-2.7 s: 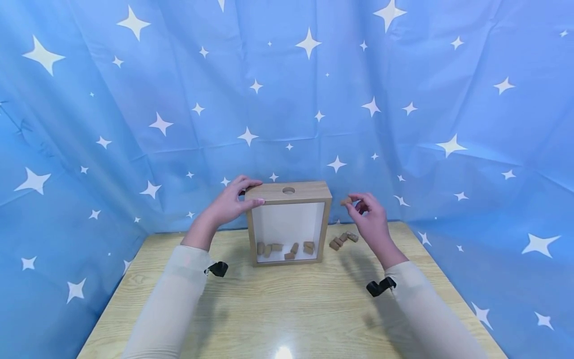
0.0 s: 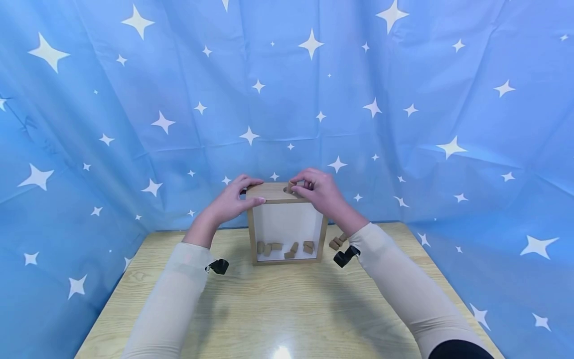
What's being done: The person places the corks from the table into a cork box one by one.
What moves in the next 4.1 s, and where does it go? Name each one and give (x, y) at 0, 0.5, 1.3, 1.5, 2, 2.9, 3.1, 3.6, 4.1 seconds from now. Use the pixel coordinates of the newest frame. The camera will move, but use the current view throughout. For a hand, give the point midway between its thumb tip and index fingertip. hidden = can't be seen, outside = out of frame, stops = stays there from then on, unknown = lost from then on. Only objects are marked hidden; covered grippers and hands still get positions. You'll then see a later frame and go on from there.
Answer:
right hand: (298, 186) (301, 184) (352, 200) (356, 211) (359, 226) (356, 236) (358, 238) (363, 238) (361, 232)

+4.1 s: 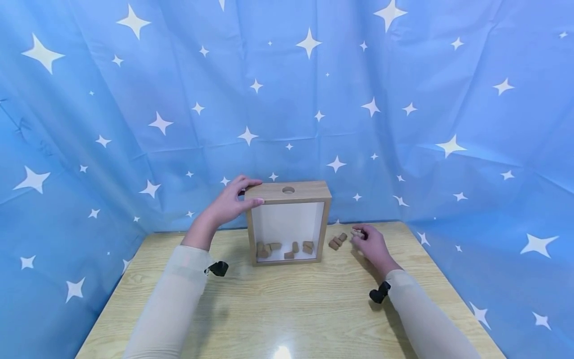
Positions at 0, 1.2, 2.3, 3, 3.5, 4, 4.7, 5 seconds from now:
pale long cork: (357, 233) (352, 218) (350, 200) (338, 189) (315, 180) (300, 182) (291, 187) (289, 190)
right hand: (361, 232) (358, 219) (358, 202) (347, 190) (325, 182) (310, 179) (299, 184) (299, 184)

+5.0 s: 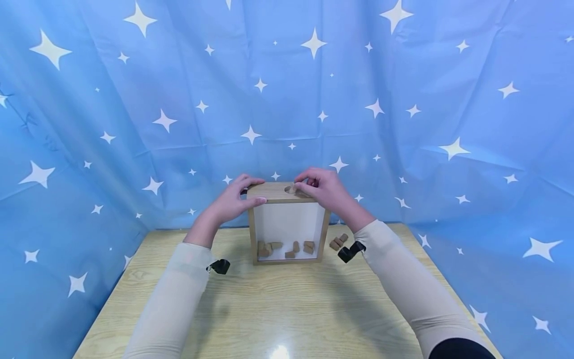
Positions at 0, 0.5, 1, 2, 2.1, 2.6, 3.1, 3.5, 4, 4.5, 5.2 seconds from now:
brown cork: (339, 241) (339, 241) (339, 241) (339, 241) (339, 241) (339, 241) (341, 242) (341, 242) (342, 241) (345, 237) (347, 230)
right hand: (302, 184) (316, 178) (346, 187) (346, 228) (345, 232) (341, 241) (343, 245) (342, 246) (346, 241) (349, 238) (353, 230)

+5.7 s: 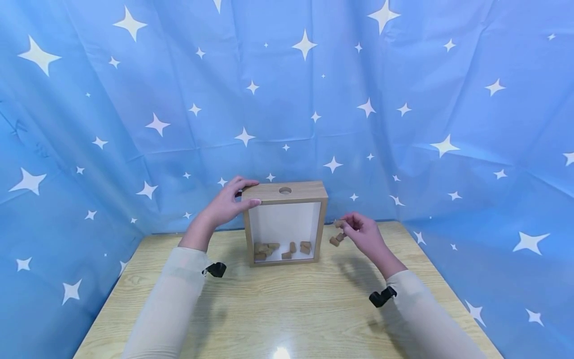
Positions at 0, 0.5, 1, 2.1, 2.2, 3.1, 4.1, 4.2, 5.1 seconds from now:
brown cork: (340, 223) (342, 213) (344, 199) (308, 183) (303, 183) (286, 187) (285, 249) stops
right hand: (348, 223) (350, 215) (350, 198) (317, 181) (312, 181) (293, 186) (322, 179) (328, 180) (345, 220)

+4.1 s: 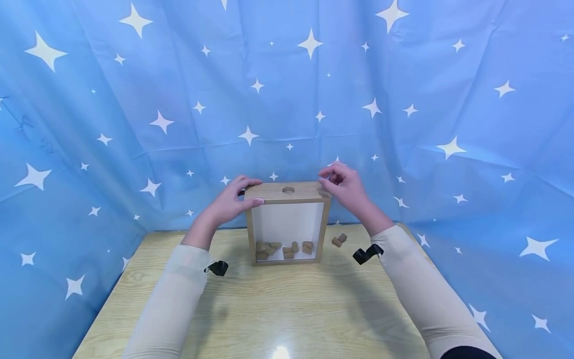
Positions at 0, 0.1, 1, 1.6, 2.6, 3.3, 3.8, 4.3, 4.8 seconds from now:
right hand: (326, 179) (331, 181) (348, 221) (346, 235) stops

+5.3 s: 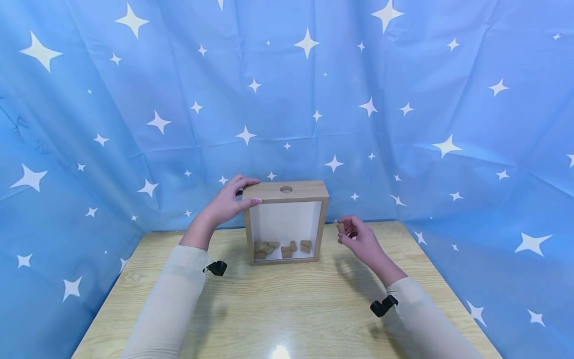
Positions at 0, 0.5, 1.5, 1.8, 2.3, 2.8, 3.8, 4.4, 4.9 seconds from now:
brown cork: (341, 228) (340, 220) (339, 194) (333, 188) (319, 183) (301, 185) (285, 188) (274, 252) (274, 252)
right hand: (345, 229) (344, 221) (343, 194) (341, 189) (326, 183) (309, 185) (294, 187) (306, 184) (341, 187)

